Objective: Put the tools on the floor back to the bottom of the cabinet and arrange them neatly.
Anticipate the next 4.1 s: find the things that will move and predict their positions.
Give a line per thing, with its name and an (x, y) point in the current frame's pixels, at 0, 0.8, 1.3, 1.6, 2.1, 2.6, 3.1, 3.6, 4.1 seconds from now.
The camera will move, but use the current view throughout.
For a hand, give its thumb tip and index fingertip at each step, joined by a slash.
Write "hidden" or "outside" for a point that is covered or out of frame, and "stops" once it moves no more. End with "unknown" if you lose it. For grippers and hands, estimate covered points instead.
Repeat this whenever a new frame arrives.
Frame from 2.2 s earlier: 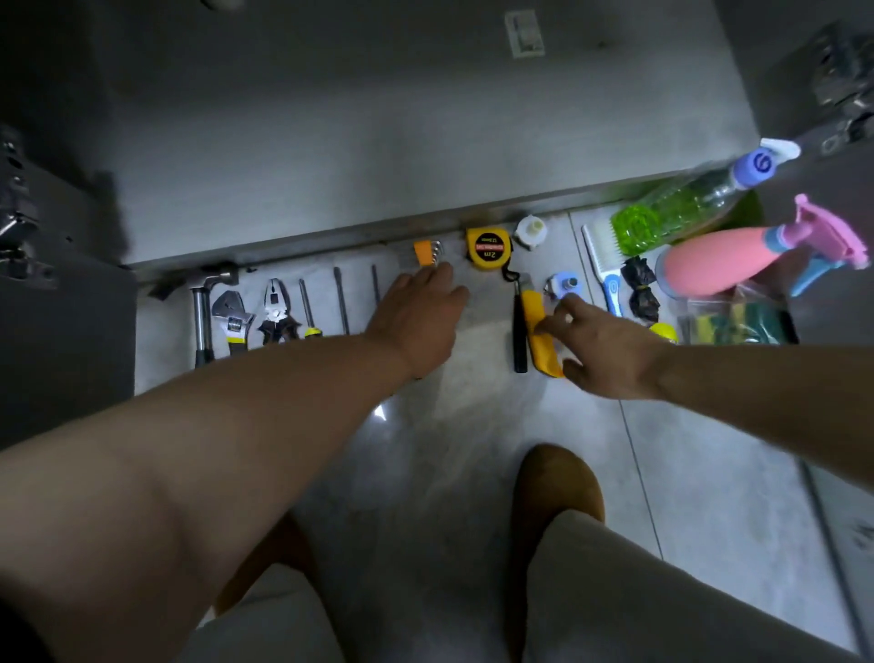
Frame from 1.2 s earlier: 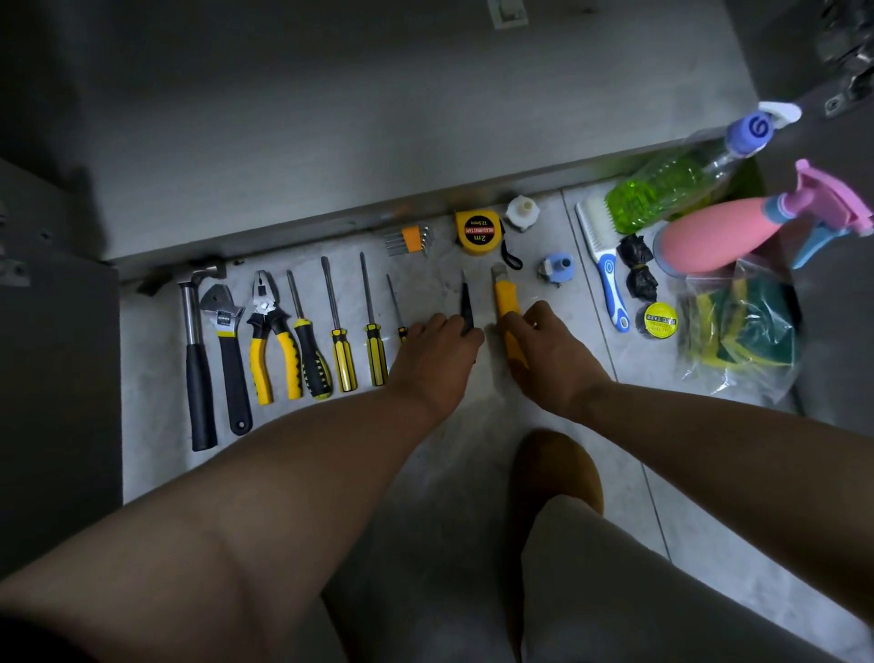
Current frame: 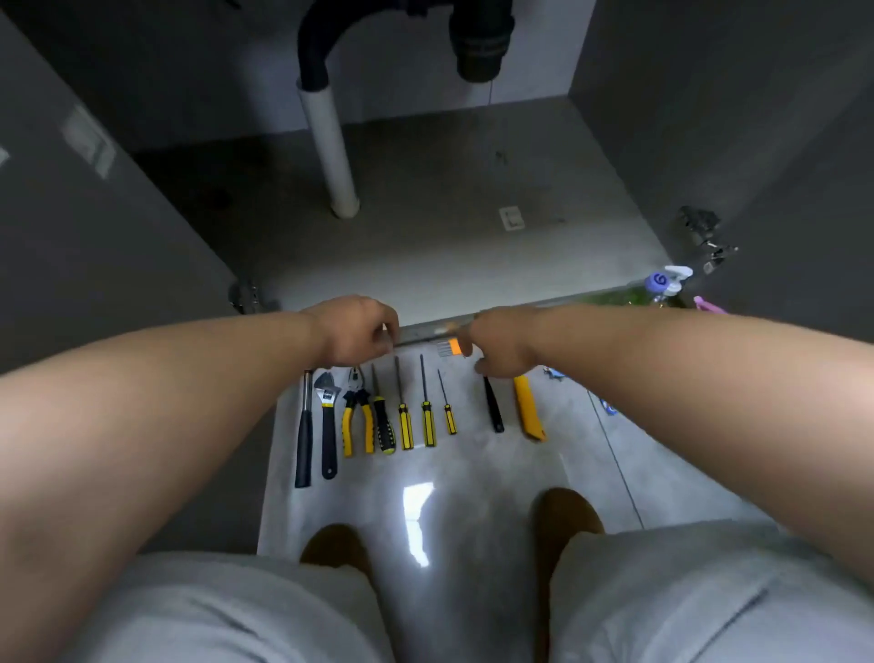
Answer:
claw hammer with black grip: (305, 421) (305, 421) (313, 417) (318, 419) (369, 414) (383, 418) (376, 407) (380, 370) (398, 342)
adjustable wrench: (328, 421) (328, 421) (328, 421) (328, 421) (328, 421) (328, 421) (335, 425) (334, 387) (322, 329)
left hand: (389, 341)/(394, 336) (330, 432)/(313, 403) (326, 440)/(301, 431) (327, 442)/(328, 437) (373, 454)/(377, 434) (332, 440)/(315, 431) (342, 443)/(339, 444) (333, 398)/(335, 404) (326, 349)/(320, 342)
right hand: (475, 357)/(465, 344) (390, 423)/(391, 426) (386, 432)/(384, 437) (379, 433)/(377, 442) (355, 419)/(365, 427) (378, 426)/(382, 432) (370, 417)/(373, 422) (374, 378)/(378, 386) (389, 341)/(398, 345)

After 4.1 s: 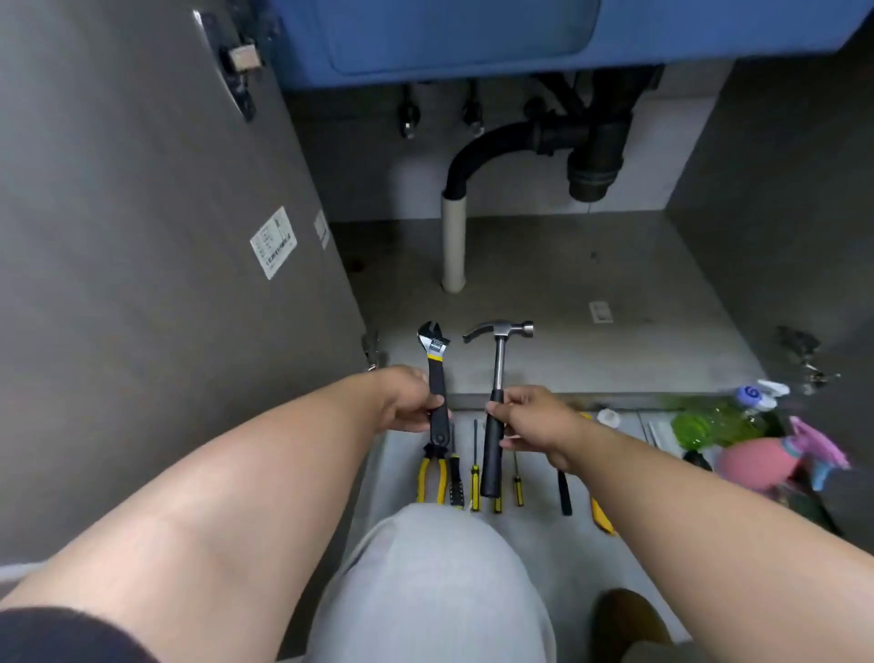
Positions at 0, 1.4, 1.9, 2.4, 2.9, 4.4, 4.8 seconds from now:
claw hammer with black grip: (496, 405) (501, 292) (419, 329) (397, 331) stops
adjustable wrench: (437, 383) (517, 321) (478, 323) (442, 324) (432, 319) (424, 316) (424, 316)
yellow-handled pliers: (434, 462) (434, 462) (434, 462) (434, 462) (434, 462) (437, 454) (449, 446)
left hand: (436, 399)/(435, 393) (520, 328)/(508, 339) (416, 355)/(436, 341) (405, 354)/(412, 340) (394, 356)/(391, 323) (450, 469)/(424, 455) (458, 466)/(446, 460)
right hand: (489, 403)/(496, 407) (530, 339)/(510, 334) (488, 347)/(479, 339) (453, 352)/(448, 336) (436, 369)/(437, 343) (450, 487)/(460, 482) (464, 479)/(473, 483)

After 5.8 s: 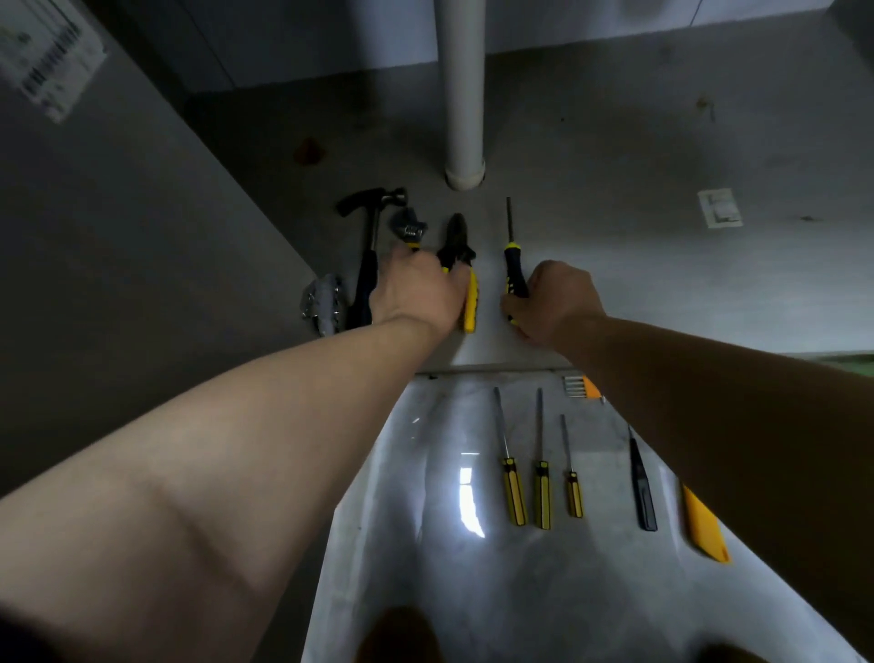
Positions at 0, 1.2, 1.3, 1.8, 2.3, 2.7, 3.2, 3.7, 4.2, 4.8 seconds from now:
yellow-handled pliers: (457, 267) (455, 269) (455, 269) (455, 266) (440, 266) (434, 267) stops
screwdriver with thick black and yellow grip: (513, 260) (498, 265) (498, 266) (499, 265) (476, 264) (477, 266) (482, 261) stops
long yellow striped screwdriver: (508, 458) (508, 458) (508, 458) (508, 458) (508, 458) (508, 458) (508, 458) (491, 474) (530, 443) (525, 253)
long yellow striped screwdriver: (541, 461) (541, 461) (541, 461) (541, 461) (541, 461) (541, 461) (541, 461) (531, 474) (650, 408) (575, 265)
left hand: (455, 263)/(437, 270) (385, 289)/(395, 276) (385, 289)/(397, 276) (483, 305)/(463, 247) (459, 299)/(432, 295) (455, 298)/(424, 294) (519, 459)/(520, 451) (488, 509)/(496, 485) (512, 467)/(541, 444) (529, 280)/(534, 256)
right hand: (504, 295)/(528, 295) (503, 303)/(525, 299) (503, 302)/(525, 299) (500, 301)/(525, 301) (472, 298)/(497, 300) (478, 298)/(505, 304) (549, 462)/(564, 475) (532, 504)/(553, 505) (629, 410)/(645, 410) (559, 280)/(578, 292)

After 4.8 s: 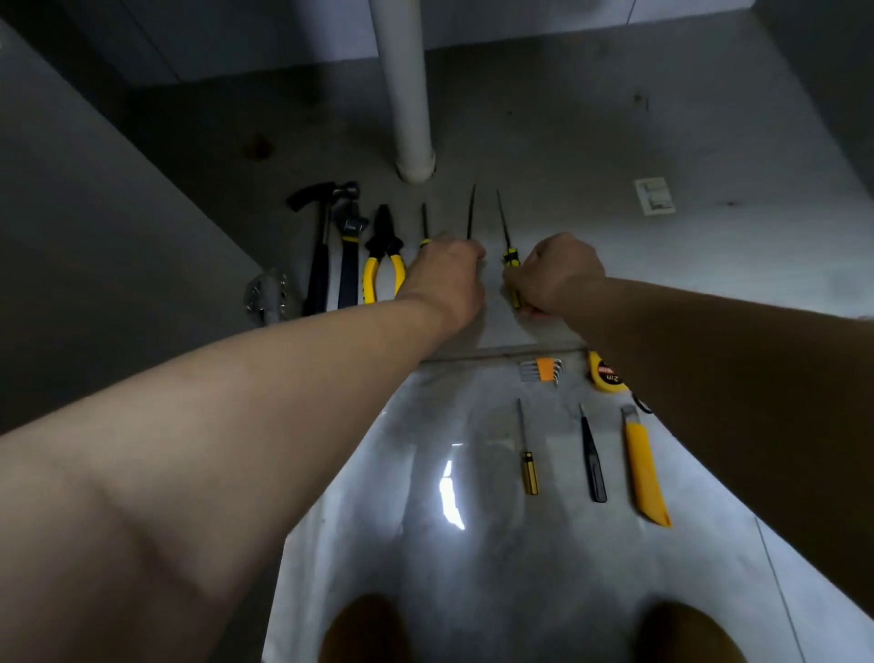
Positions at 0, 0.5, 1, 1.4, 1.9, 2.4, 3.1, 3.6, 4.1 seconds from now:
long yellow striped screwdriver: (468, 241) (466, 253) (457, 246) (448, 247) (454, 239) stops
long yellow striped screwdriver: (511, 250) (504, 248) (477, 245) stops
small yellow screwdriver: (526, 448) (526, 448) (526, 448) (526, 448) (526, 448) (529, 448) (528, 344) (502, 252) (498, 250)
slim black pointed tool: (591, 454) (591, 454) (591, 454) (591, 454) (591, 454) (594, 454) (546, 375) (548, 256) (531, 258)
left hand: (475, 267)/(480, 244) (487, 309)/(474, 267) (463, 295)/(467, 245) (453, 297)/(456, 247) (485, 312)/(485, 278) (528, 495)/(546, 458) (516, 402)/(533, 368) (512, 280)/(514, 250) (508, 279)/(503, 250)
right hand: (504, 267)/(523, 278) (511, 294)/(521, 271) (487, 292)/(489, 269) (481, 288)/(487, 265) (525, 326)/(538, 340) (595, 474)/(606, 474) (538, 398)/(537, 403) (541, 279)/(556, 282) (528, 282)/(541, 265)

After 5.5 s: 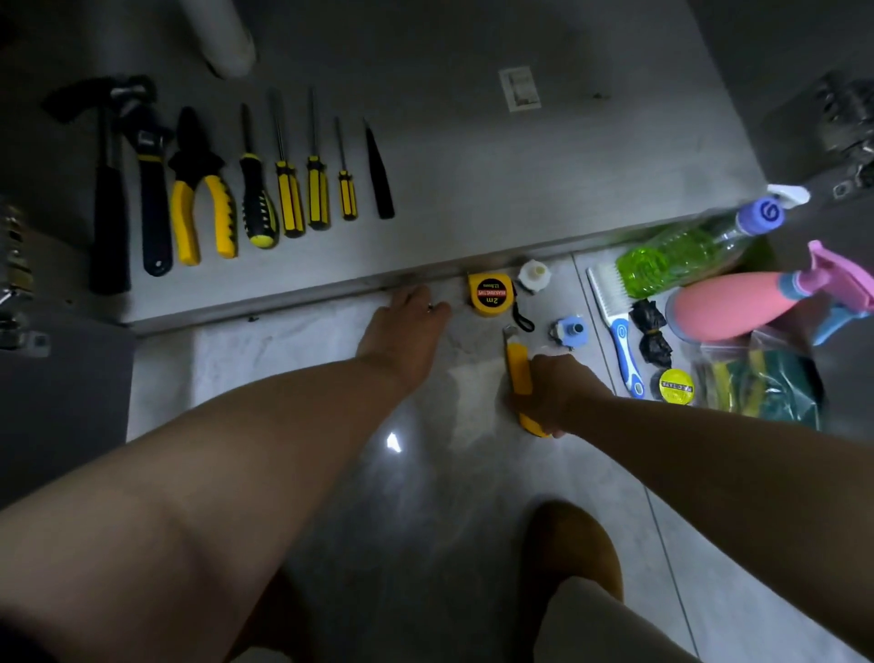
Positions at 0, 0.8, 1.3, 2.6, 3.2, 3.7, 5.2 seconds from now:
yellow utility knife: (522, 381) (431, 172) (425, 178) stops
hex key set in orange holder: hidden (365, 290) (342, 204) (365, 78) (360, 73) (373, 83) (358, 87)
yellow tape measure: (490, 291) (490, 291) (490, 291) (431, 88) (420, 76) (424, 77) (425, 83)
blue plastic fitting: (571, 331) (571, 331) (571, 331) (571, 331) (571, 331) (571, 331) (484, 330)
left hand: (417, 339)/(437, 317) (383, 267)/(400, 255) (357, 202)/(350, 174) (353, 90)/(352, 58) (360, 124)/(368, 66) (379, 140)/(379, 97) (514, 346)/(500, 333)
right hand: (515, 398)/(532, 386) (421, 191)/(456, 185) (476, 294)/(493, 299) (417, 114)/(432, 57) (419, 116)/(421, 69) (436, 141)/(433, 75) (541, 299)/(541, 289)

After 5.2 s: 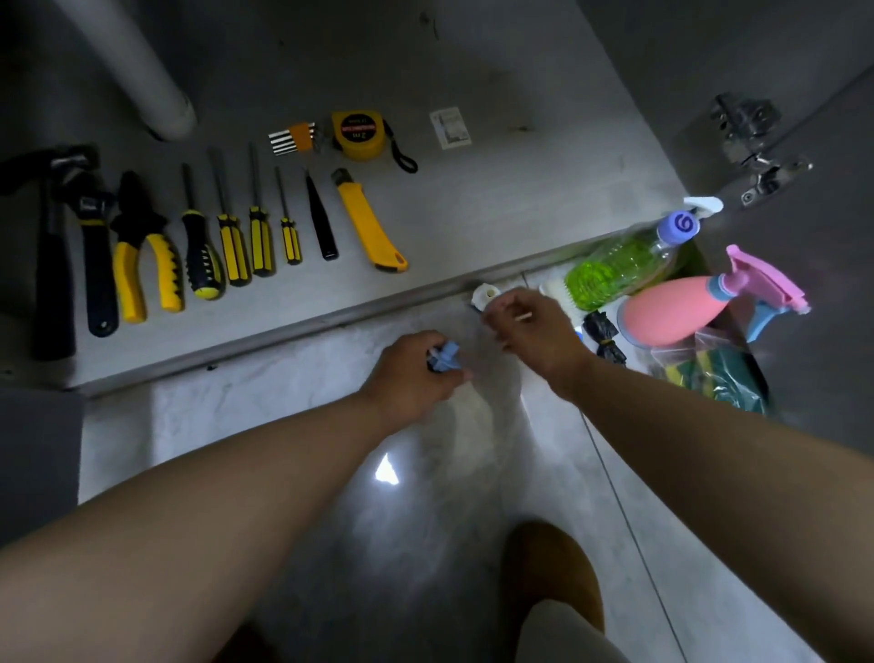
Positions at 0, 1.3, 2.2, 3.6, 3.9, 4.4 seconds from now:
white round plastic fitting: (486, 297) (394, 173) stops
blue plastic fitting: (442, 357) (316, 244) (404, 223) stops
blue and white scrub brush: (549, 336) (549, 336) (549, 336) (549, 336) (583, 341) (515, 351)
left hand: (468, 371)/(454, 359) (337, 273)/(325, 241) (371, 305)/(394, 238) (546, 405)/(561, 382) (535, 418)/(542, 405) (523, 320)/(512, 327)
right hand: (492, 321)/(491, 312) (396, 159)/(402, 155) (418, 211)/(408, 208) (606, 414)/(595, 394) (574, 390)/(596, 348) (512, 403)/(525, 394)

